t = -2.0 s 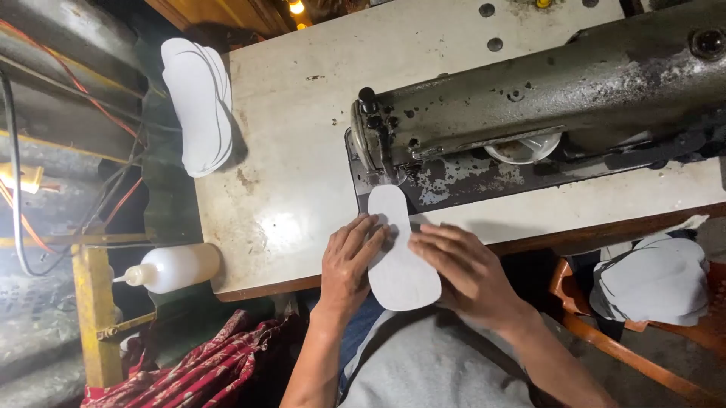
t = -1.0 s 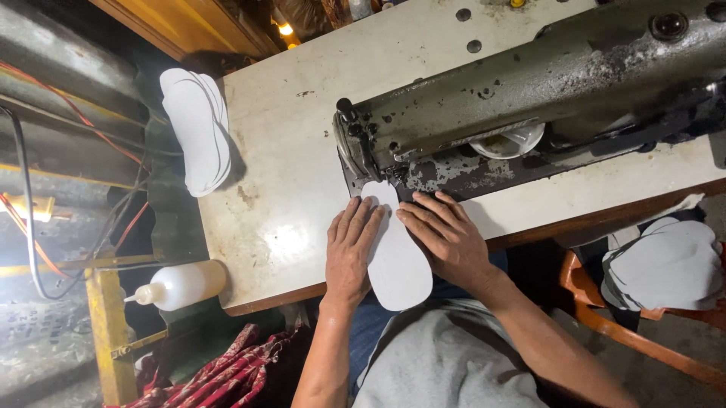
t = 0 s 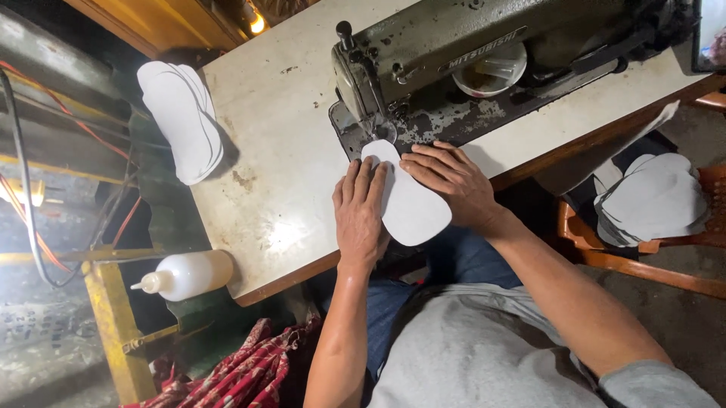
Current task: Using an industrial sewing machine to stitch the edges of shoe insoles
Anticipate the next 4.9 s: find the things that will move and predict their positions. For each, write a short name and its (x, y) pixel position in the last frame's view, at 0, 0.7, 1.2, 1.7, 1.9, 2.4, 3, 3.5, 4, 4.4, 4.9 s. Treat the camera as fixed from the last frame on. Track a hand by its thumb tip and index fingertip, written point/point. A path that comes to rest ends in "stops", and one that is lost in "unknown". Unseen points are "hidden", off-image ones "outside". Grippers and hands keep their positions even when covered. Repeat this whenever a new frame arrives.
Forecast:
left hand: (375, 201)/(386, 163) (377, 213)/(392, 160) (385, 195)/(385, 168) (375, 185)/(383, 165) (375, 186)/(383, 165) (372, 189)/(381, 166) (374, 188)/(383, 164) (373, 186)/(382, 164) (377, 184)/(384, 164) (386, 179)/(388, 165) (416, 180)/(408, 161)
right hand: (410, 191)/(402, 164) (425, 188)/(410, 158) (389, 134)/(397, 135) (379, 126)/(397, 130) (379, 126)/(397, 128) (384, 130)/(398, 131) (375, 126)/(394, 123) (382, 130)/(396, 129) (418, 145)/(416, 143) (488, 209)/(476, 210) (593, 184)/(615, 181)

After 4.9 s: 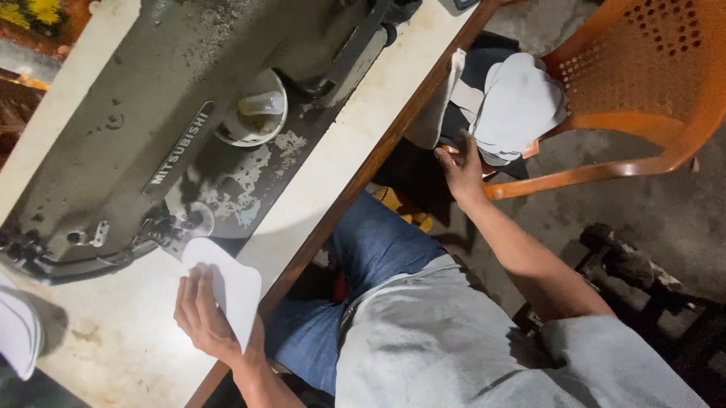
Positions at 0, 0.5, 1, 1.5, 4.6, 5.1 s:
left hand: (231, 280)/(206, 272) (241, 290)/(198, 275) (236, 288)/(190, 266) (212, 303)/(192, 272) (214, 281)/(185, 262) (199, 288)/(183, 270)
right hand: (438, 148)/(459, 131) (436, 150)/(434, 163) (470, 107)/(472, 133) (459, 17)/(462, 45) unknown

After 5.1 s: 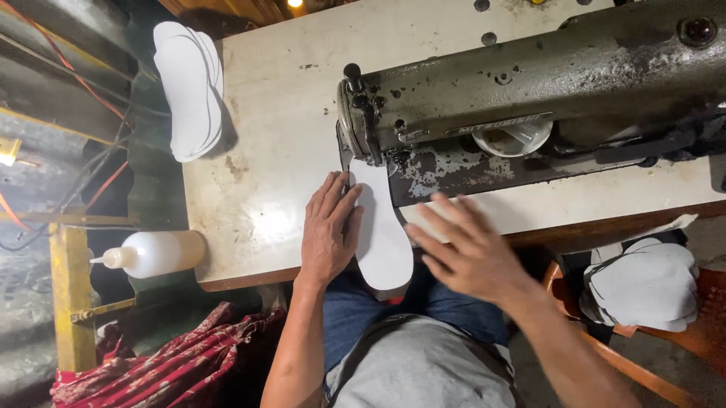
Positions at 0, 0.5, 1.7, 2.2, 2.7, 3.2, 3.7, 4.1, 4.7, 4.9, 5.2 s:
white shoe insole: (377, 224) (372, 211) (374, 188) (372, 181) (368, 167) (367, 146) (364, 132) (360, 131) (333, 143) (325, 158) (324, 174)
left hand: (360, 209)/(362, 187) (362, 212)/(361, 189) (397, 249)/(380, 207) (390, 238)/(367, 188) (383, 228)/(358, 172) (380, 215)/(355, 162) (381, 201)/(357, 142) (379, 193)/(354, 139) (375, 199)/(349, 162) (377, 207)/(353, 169) (380, 210)/(355, 172)
right hand: (425, 248)/(408, 226) (407, 237)/(379, 218) (407, 230)/(385, 197) (402, 224)/(388, 198) (386, 214)/(389, 189) (383, 211)/(390, 181) stops

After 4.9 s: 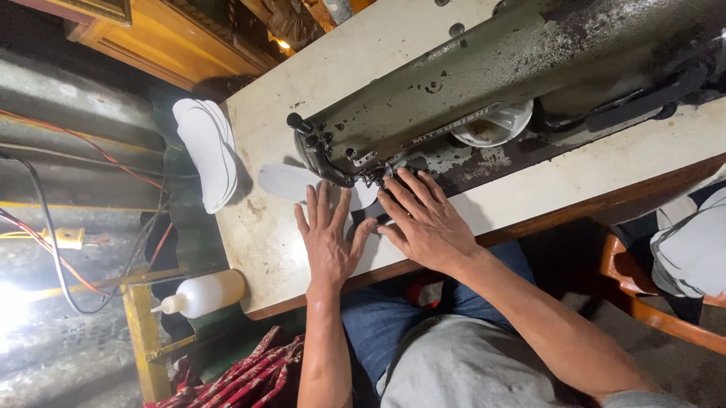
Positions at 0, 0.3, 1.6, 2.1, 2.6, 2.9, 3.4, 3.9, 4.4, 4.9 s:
white shoe insole: (316, 187) (319, 201) (363, 231) (364, 225) (365, 213) (363, 205) (359, 196) (354, 186) (341, 168) (338, 155)
left hand: (376, 220)/(349, 189) (380, 223)/(350, 192) (387, 284)/(367, 258) (384, 277)/(370, 258) (392, 263)/(372, 245) (392, 256)/(369, 236) (393, 243)/(368, 221) (390, 232)/(366, 212) (389, 221)/(362, 196) (373, 209)/(358, 186)
right hand: (379, 229)/(379, 196) (379, 230)/(379, 196) (387, 221)/(379, 198) (388, 223)/(379, 198) (385, 220)/(379, 201) (386, 220)/(379, 200) stops

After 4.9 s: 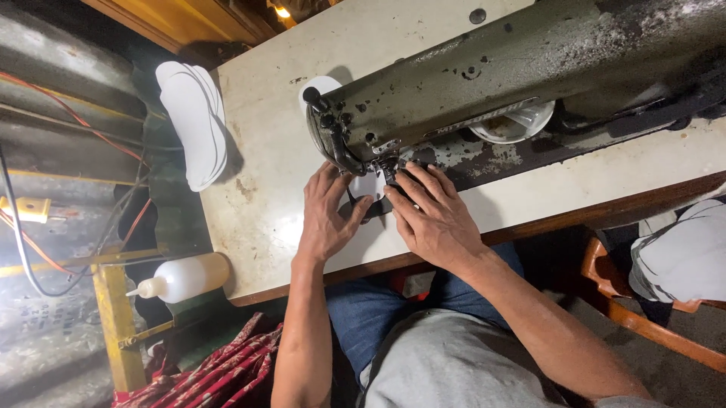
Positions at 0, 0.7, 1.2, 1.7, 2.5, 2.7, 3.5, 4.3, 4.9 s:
white shoe insole: (344, 141) (326, 135) (317, 187) (348, 209) (383, 215) (381, 209) (376, 197) (371, 182) (335, 114)
left hand: (375, 200)/(360, 175) (370, 187)/(357, 159) (371, 204)/(354, 175) (384, 235)/(365, 210) (419, 277)/(402, 249) (422, 269)/(403, 243) (408, 247)/(392, 224) (398, 231)/(370, 194) (386, 223)/(365, 188)
right hand: (394, 208)/(385, 192) (388, 213)/(383, 189) (390, 213)/(383, 188) (390, 212)/(384, 190) (405, 207)/(391, 194) (409, 206)/(393, 193) (411, 205)/(396, 192) (454, 284)/(445, 266) (632, 272)/(640, 257)

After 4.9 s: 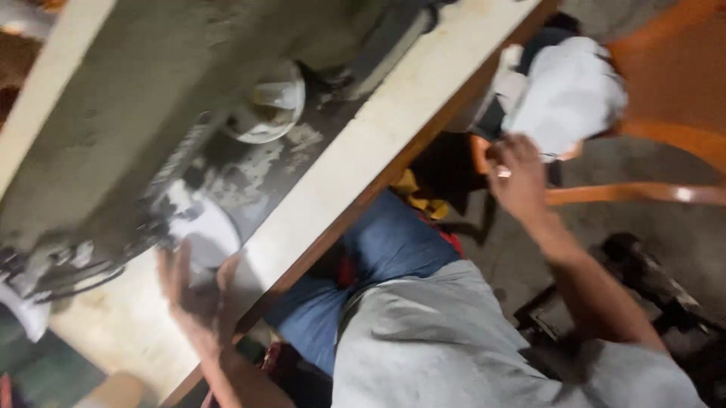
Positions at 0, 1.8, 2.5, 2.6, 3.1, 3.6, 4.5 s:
white shoe insole: (198, 221) (198, 221) (198, 221) (198, 221) (198, 221) (50, 222) outside
white shoe insole: (564, 100) (322, 236) (210, 325) (203, 320) (188, 308) (188, 306) (172, 286)
left hand: (234, 262)/(186, 243) (203, 310)/(126, 308) (191, 304)/(179, 290) (188, 295)/(184, 278) (157, 282)/(148, 252) (145, 246)/(131, 235) outside
right hand: (495, 163)/(495, 145) (463, 289)/(444, 269) (259, 355)/(217, 320) (232, 369)/(204, 317) (218, 298)/(196, 303) (230, 285)/(206, 287) (246, 282)/(190, 287)

